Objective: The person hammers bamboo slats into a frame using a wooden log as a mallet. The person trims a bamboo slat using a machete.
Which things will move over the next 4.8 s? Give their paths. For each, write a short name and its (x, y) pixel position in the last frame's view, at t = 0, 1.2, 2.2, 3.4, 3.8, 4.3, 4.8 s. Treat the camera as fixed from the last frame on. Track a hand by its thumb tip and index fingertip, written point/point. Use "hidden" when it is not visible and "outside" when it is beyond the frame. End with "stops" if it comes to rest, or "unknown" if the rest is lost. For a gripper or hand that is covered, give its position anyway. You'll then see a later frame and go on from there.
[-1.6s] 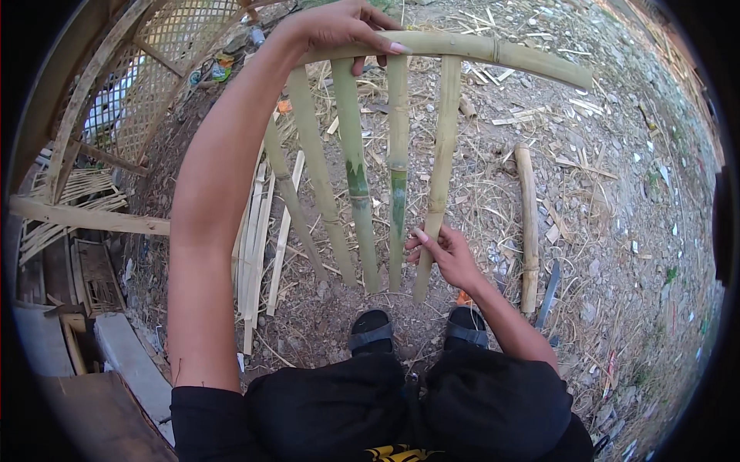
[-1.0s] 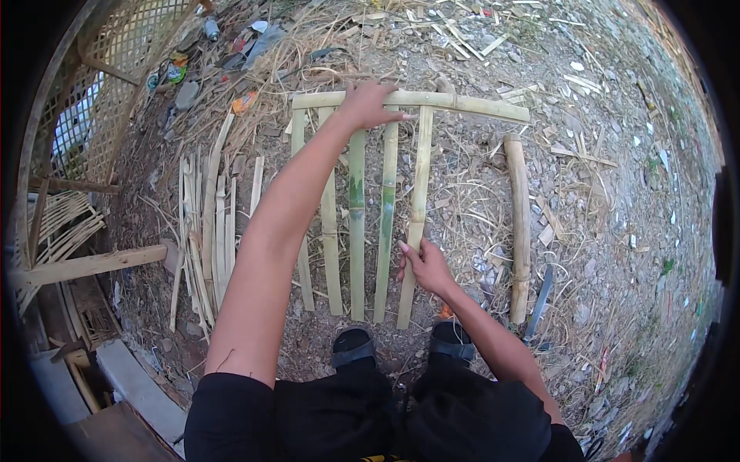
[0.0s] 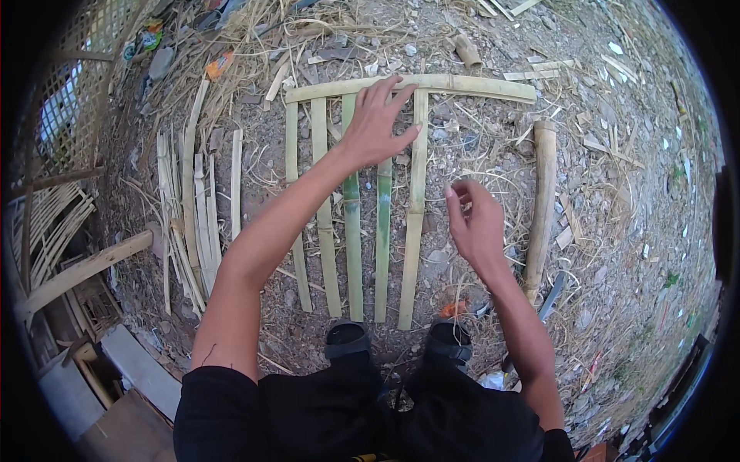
wooden log mallet: (542, 211) (542, 211) (557, 232) (523, 244) (523, 259) (520, 299) (536, 322)
long greenish bamboo slat: hidden hidden hidden hidden (221, 259) (220, 242) (259, 237)
short pale bamboo slat: (236, 196) (236, 196) (236, 196) (236, 196) (236, 196) (236, 196) (215, 234)
left hand: (423, 130)/(424, 88) (441, 211)/(453, 172) (334, 307)/(329, 299) (342, 350)/(336, 337) (248, 281)/(230, 277) (242, 276)/(238, 277) (265, 267)/(256, 261)
right hand: (453, 192)/(462, 186) (506, 105)/(514, 81) (545, 227)/(562, 226) (507, 244)/(525, 230) (514, 261)/(534, 249) (518, 321)/(547, 306) (529, 342)/(565, 331)

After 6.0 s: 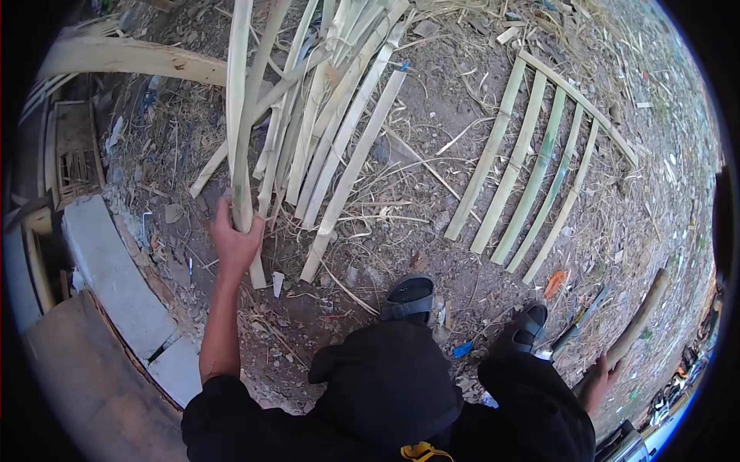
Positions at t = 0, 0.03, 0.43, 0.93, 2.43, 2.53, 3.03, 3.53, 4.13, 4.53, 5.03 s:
wooden log mallet: (627, 337) (628, 335) (604, 301) (593, 289) (566, 287) stops
long greenish bamboo slat: (244, 144) (251, 151) (240, 239) (226, 256) (230, 209) (227, 209) (248, 206) stops
short pale bamboo slat: (236, 110) (233, 122) (222, 209) (206, 242) (223, 254) stops
narrow pale bamboo slat: hidden hidden hidden hidden hidden hidden (278, 168) (282, 160) (294, 148) (267, 143) (270, 90)
left hand: (259, 211)/(244, 198) (254, 222)/(239, 211) (240, 296)/(229, 288) (243, 305)/(229, 300) (258, 146)/(243, 142) (243, 146)/(220, 140) (295, 164)/(278, 156) (309, 157)/(292, 145) (317, 156)/(315, 149) (274, 161)/(261, 160) (343, 89)/(334, 68)
right hand: (603, 353)/(614, 355) (606, 350)/(618, 351) (586, 318)/(598, 312) (577, 305)/(584, 301) (548, 304)/(563, 304) (548, 303)/(561, 303) (546, 304)/(560, 305) stops

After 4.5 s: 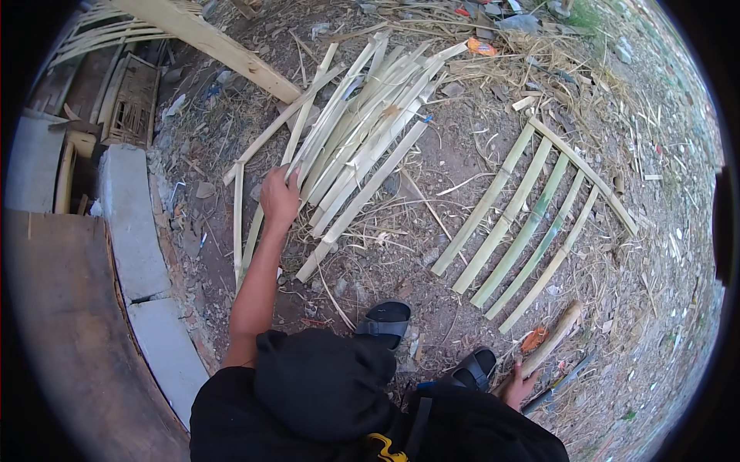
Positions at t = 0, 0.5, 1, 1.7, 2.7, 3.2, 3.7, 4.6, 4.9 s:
wooden log mallet: (543, 350) (548, 353) (542, 356) (545, 352) (544, 351) (545, 353) (558, 361) (568, 325) (568, 325)
wide pale bamboo slat: hidden hidden hidden hidden hidden (345, 135) (339, 111) (398, 170) (389, 180)
narrow pale bamboo slat: (303, 156) (317, 113) (317, 113) (317, 113) (317, 113) (317, 113) hidden hidden hidden
olive-tan bamboo slat: hidden (357, 121) (361, 108) (328, 84) (310, 110) stops
left hand: (304, 170)/(294, 167) (375, 127)/(372, 109) (384, 109)/(373, 100) (332, 88)/(324, 57) (368, 131)/(361, 122) (368, 129)/(358, 124) (340, 102)/(355, 111) (369, 188)/(368, 172) (385, 196)/(391, 195)
right hand: (521, 362)/(534, 363) (522, 364)/(536, 366) (517, 371)/(528, 372) (516, 368)/(527, 370) (518, 368)/(533, 371) (518, 368)/(529, 370) (530, 374)/(540, 377) (546, 389)/(545, 396) (559, 399)/(554, 405)

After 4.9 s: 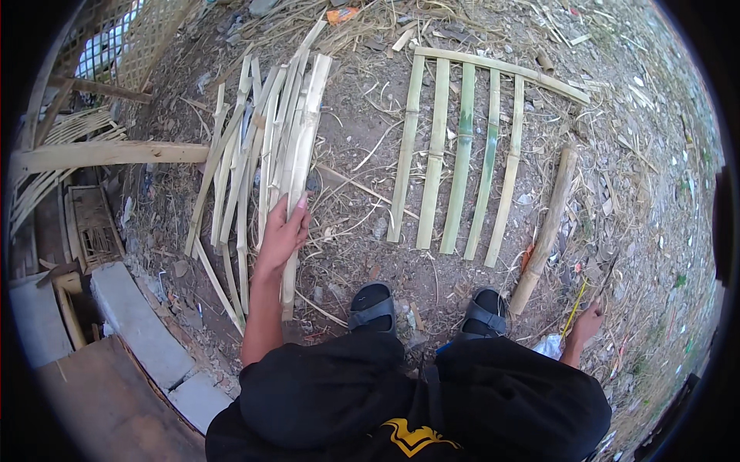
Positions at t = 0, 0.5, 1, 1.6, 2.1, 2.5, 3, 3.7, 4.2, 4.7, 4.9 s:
machete: (605, 284) (489, 194) (410, 207) (522, 162) (468, 177) (502, 160) (461, 174) (468, 172) (588, 166) (441, 107) (388, 210)
wide pale bamboo slat: (298, 185) (401, 207) (436, 210) (421, 240) (429, 232) (416, 244) (420, 235) (420, 233) (381, 213) (416, 160) (418, 193)
left hand: (300, 201)/(309, 196) (390, 230)/(393, 229) (422, 228)/(416, 243) (410, 257)/(401, 273) (412, 257)/(400, 271) (401, 267)/(391, 283) (399, 263)/(389, 282) (398, 262)/(386, 280) (371, 248)/(368, 264) (424, 250)/(430, 200) (363, 205)/(401, 203)
right hand: (596, 300)/(595, 308) (500, 242)/(516, 249) (456, 238)/(465, 239) (525, 206)/(527, 214) (500, 219)/(504, 227) (539, 201)/(543, 207) (488, 219)/(492, 223) (493, 217)/(495, 223) (555, 196)/(554, 214) (420, 198)/(431, 174) (448, 225)/(448, 203)

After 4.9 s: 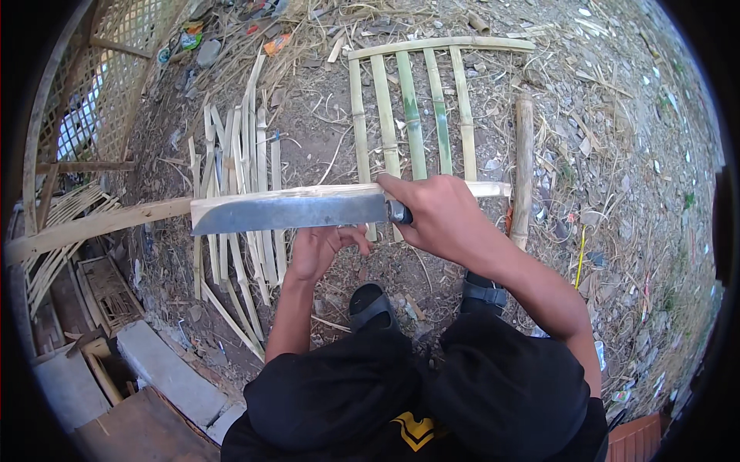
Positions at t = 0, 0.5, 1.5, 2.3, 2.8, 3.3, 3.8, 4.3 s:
machete: (312, 211) (376, 227) (498, 124) (486, 128) (401, 203) (401, 214) (526, 136) (411, 199)
wide pale bamboo slat: (358, 189) (412, 218) (422, 224) (398, 216) (416, 198) (428, 202) (437, 234) (433, 207)
left hand: (318, 214)/(358, 203) (373, 260)/(395, 253) (393, 277)/(392, 270) (378, 276)/(378, 272) (387, 264)/(382, 259) (406, 259)/(410, 266) (396, 291)/(401, 300) (396, 279)/(402, 287)
right hand: (396, 211)/(391, 190) (431, 235)/(427, 211) (512, 175)/(517, 186) (512, 177)/(516, 187) (465, 204)/(472, 202) (455, 233)/(460, 234) (541, 183)/(544, 187) (466, 216)/(471, 219)

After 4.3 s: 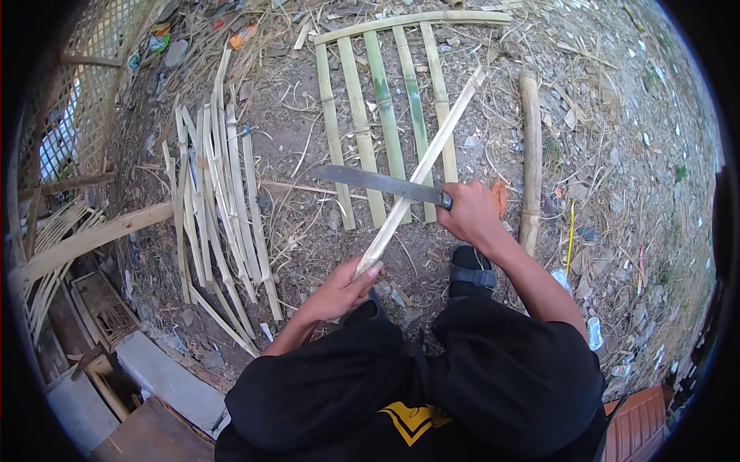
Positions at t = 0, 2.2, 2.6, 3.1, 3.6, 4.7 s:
machete: (387, 184) (435, 155) (422, 157) (439, 134) (435, 122) (565, 96)
wide pale bamboo slat: (410, 191) (395, 176) (400, 168) (415, 182) (413, 180) (396, 200)
left hand: (377, 268)/(384, 276) (366, 250)/(352, 245) (362, 252)/(348, 247) (367, 262)/(354, 257) (365, 265)/(356, 254) (331, 286)/(324, 267)
right hand: (446, 198)/(453, 200) (486, 189)/(494, 183) (463, 199)/(473, 199) (484, 166)/(490, 164) (478, 163)/(485, 164) (564, 142)/(567, 152)

